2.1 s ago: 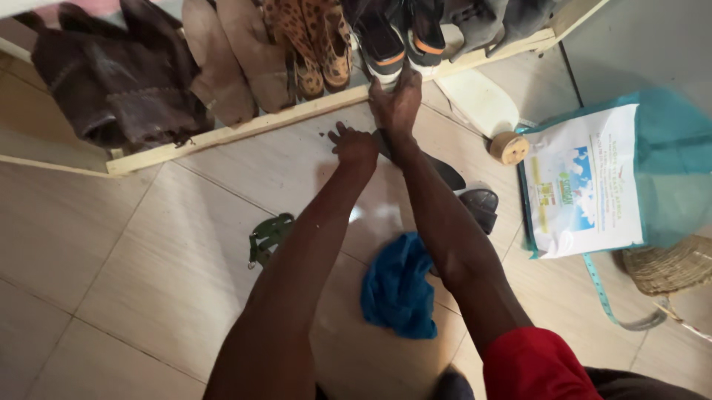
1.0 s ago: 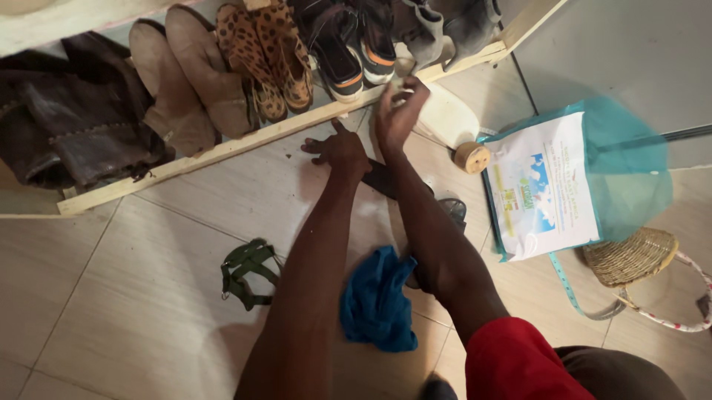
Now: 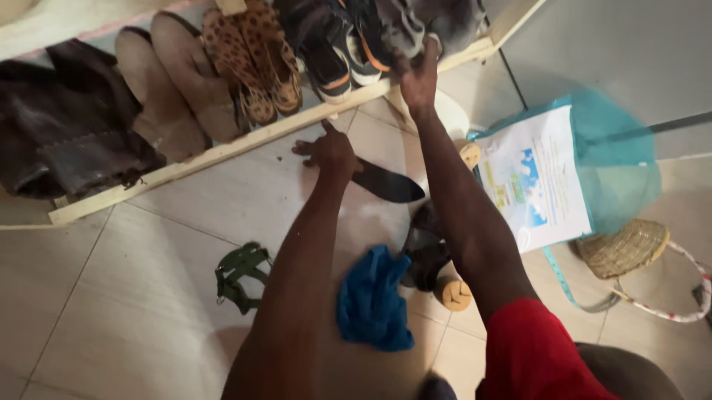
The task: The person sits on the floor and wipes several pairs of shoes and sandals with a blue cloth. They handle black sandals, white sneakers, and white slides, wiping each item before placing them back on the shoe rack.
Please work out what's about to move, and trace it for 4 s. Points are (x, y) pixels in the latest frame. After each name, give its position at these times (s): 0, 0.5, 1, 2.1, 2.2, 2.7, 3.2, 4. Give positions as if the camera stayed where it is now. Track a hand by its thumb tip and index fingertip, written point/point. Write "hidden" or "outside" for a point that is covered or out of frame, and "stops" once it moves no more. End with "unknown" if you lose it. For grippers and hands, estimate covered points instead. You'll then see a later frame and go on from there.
grey lace-up shoe: (454, 22) (454, 22) (454, 22) (454, 22) (454, 22) (454, 22) (470, 21) (441, 19)
black sandal with orange heel trim: (369, 36) (374, 27) (353, 37) (361, 31) stops
right hand: (398, 46)/(416, 26) (377, 51)/(386, 43) (365, 62)/(383, 57) (404, 52)/(432, 38) (403, 52)/(425, 38) (406, 58)/(430, 51) (462, 20)/(471, 25) (431, 43)/(429, 28)

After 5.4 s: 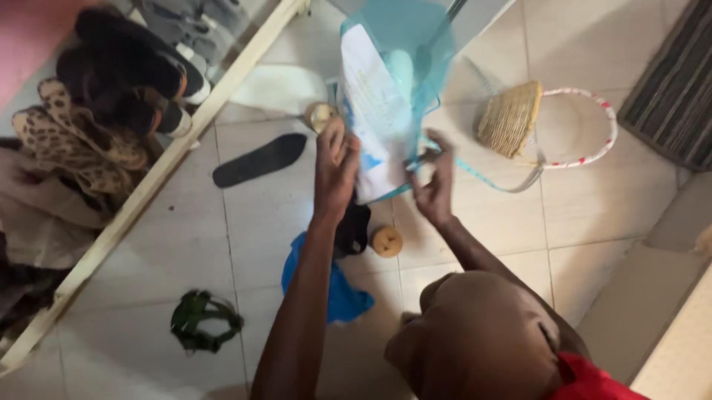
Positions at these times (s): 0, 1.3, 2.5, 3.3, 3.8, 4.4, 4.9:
teal plastic document folder: (389, 100) (313, 152) (314, 184) (335, 189) (327, 186) (328, 196) (329, 192)
left hand: (361, 144)/(342, 125) (283, 141)/(289, 127) (244, 157)/(235, 141) (297, 165)/(279, 138) (315, 182)/(319, 162) (319, 188)/(316, 181) (329, 187)/(327, 184)
right hand: (408, 167)/(417, 162) (333, 139)/(335, 111) (297, 171)/(299, 133) (301, 189)/(283, 175) (338, 173)/(333, 163) (332, 203)/(313, 180) (346, 197)/(325, 161)

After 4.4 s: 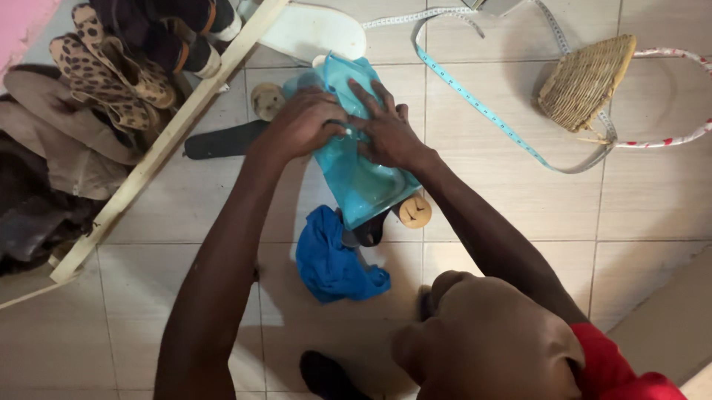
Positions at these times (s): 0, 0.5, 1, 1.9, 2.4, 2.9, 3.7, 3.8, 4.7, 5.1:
teal plastic document folder: (356, 142) (358, 137) (358, 138) (360, 137) (364, 136) (388, 126) (394, 152) (395, 141) outside outside
left hand: (345, 133)/(343, 124) (358, 132)/(356, 128) (363, 140)/(359, 134) (309, 58)/(281, 50) (309, 80)/(296, 88) (347, 44)/(355, 56) (371, 62)/(358, 96) (370, 57)/(352, 92) (340, 99)/(344, 40) (336, 90)/(345, 49)
right hand: (359, 150)/(340, 121) (376, 145)/(356, 100) (379, 134)/(355, 98) (414, 118)/(394, 85) (356, 253)/(336, 191) (414, 192)/(433, 132) (427, 197)/(427, 157) (436, 191)/(434, 158) outside outside

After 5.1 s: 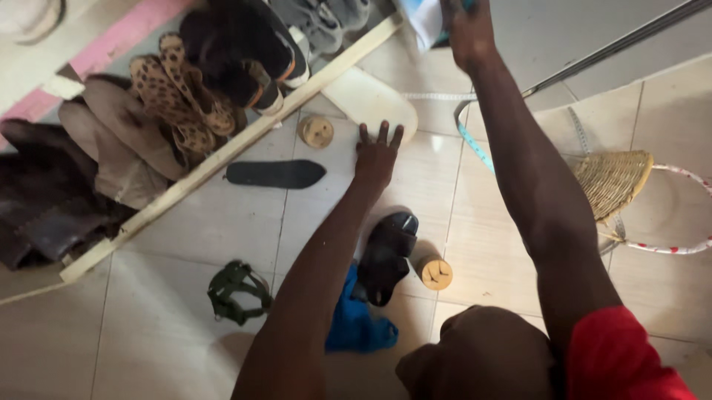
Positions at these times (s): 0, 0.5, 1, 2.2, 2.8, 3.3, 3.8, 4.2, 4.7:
teal plastic document folder: (428, 19) (400, 10) (301, 137) stops
blue cloth: (356, 322) (356, 322) (356, 322) (356, 322) (285, 260) (335, 345) outside stops
green strappy sandal: (239, 292) (239, 292) (239, 292) (264, 293) (274, 187) (363, 184) stops
black leather sandal: (386, 258) (386, 258) (386, 258) (413, 256) (350, 182) (416, 216) hidden hidden hidden
round wooden block: (435, 273) (435, 273) (435, 273) (437, 272) (371, 215) hidden hidden hidden hidden
left hand: (384, 158)/(401, 127) (386, 158)/(402, 126) (389, 156)/(404, 123) (284, 321)/(234, 290) (277, 239)/(240, 207) outside outside outside outside
right hand: (447, 2)/(443, 8) outside (387, 77)/(404, 67) (415, 301)/(432, 241) (356, 242)/(356, 189) (405, 308)/(365, 294) outside outside outside

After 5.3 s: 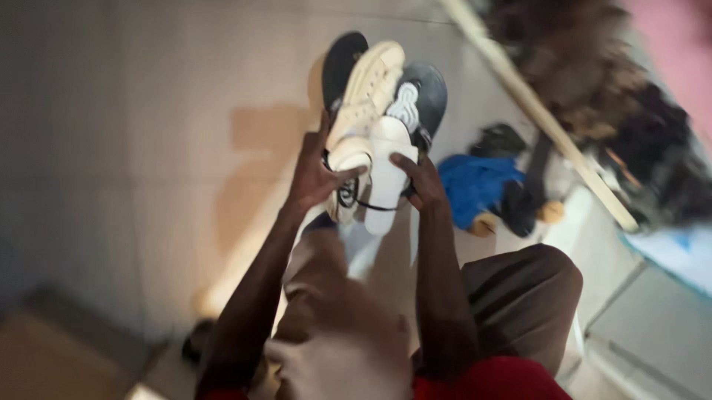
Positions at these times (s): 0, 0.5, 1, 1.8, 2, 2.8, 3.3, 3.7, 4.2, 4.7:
black leather sandal: (198, 339) (234, 268) (270, 197) (153, 167) outside (473, 25) outside stops
white sneaker with black laces: (348, 178) (411, 138) (448, 221) (448, 221) (408, 150) (456, 110) (468, 100) (506, 112) (642, 108) (664, 93)
white sneaker without laces: (367, 91) (469, 89) (468, 109) (466, 144) (466, 144) (466, 144) (507, 87) (509, 73) (649, 39) (660, 53)
stack of white slides and black flip-flops: (395, 142) (470, 130) (512, 58) stops
left hand: (365, 172)/(324, 109) (390, 143)/(382, 92) (272, 186)/(257, 166) (198, 190)/(141, 153) (279, 54)/outside (445, 93)/(460, 65) (461, 134)/(458, 111) (480, 112)/(494, 103) (572, 109)/(585, 112) (588, 97)/(593, 100)
right hand: (393, 154)/(389, 141) (465, 152)/(494, 161) (440, 118)/(451, 102) (368, 142)/(376, 133) (394, 142)/(430, 147) (441, 149)/(458, 148) (436, 153)/(447, 162) (493, 188)/(488, 156) (585, 159)/(621, 165) (570, 166)/(616, 183)

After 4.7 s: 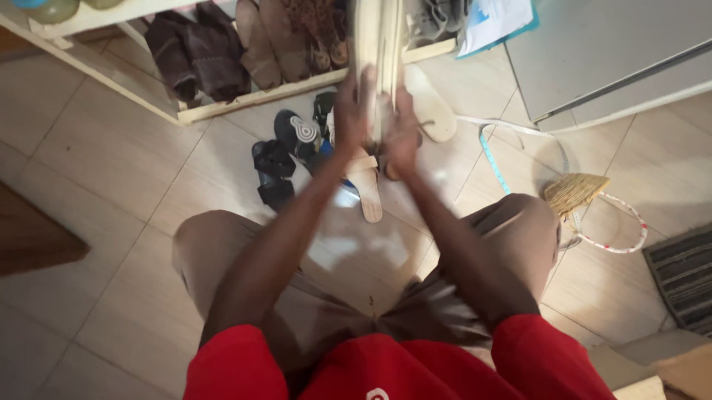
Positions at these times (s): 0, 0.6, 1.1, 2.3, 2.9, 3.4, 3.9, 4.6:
white sneaker with black laces: (390, 61) (391, 54) (390, 80) (439, 50) (465, 50) (454, 64) (407, 95) (388, 124)
white sneaker without laces: (366, 61) (361, 59) (326, 76) (337, 106) (306, 120) stops
left hand: (347, 72)/(344, 62) (360, 62)/(355, 45) (332, 64)/(345, 48) (343, 99)/(326, 79) (426, 123)/(426, 115) (408, 83)/(415, 71) (395, 62)/(403, 47) (405, 97)/(391, 102)
right hand: (402, 100)/(421, 71) (409, 90)/(425, 60) (403, 94)/(393, 88) (442, 68)/(442, 51) (446, 56)/(469, 36) (446, 70)/(458, 40) (401, 97)/(404, 66) (401, 116)/(404, 77)

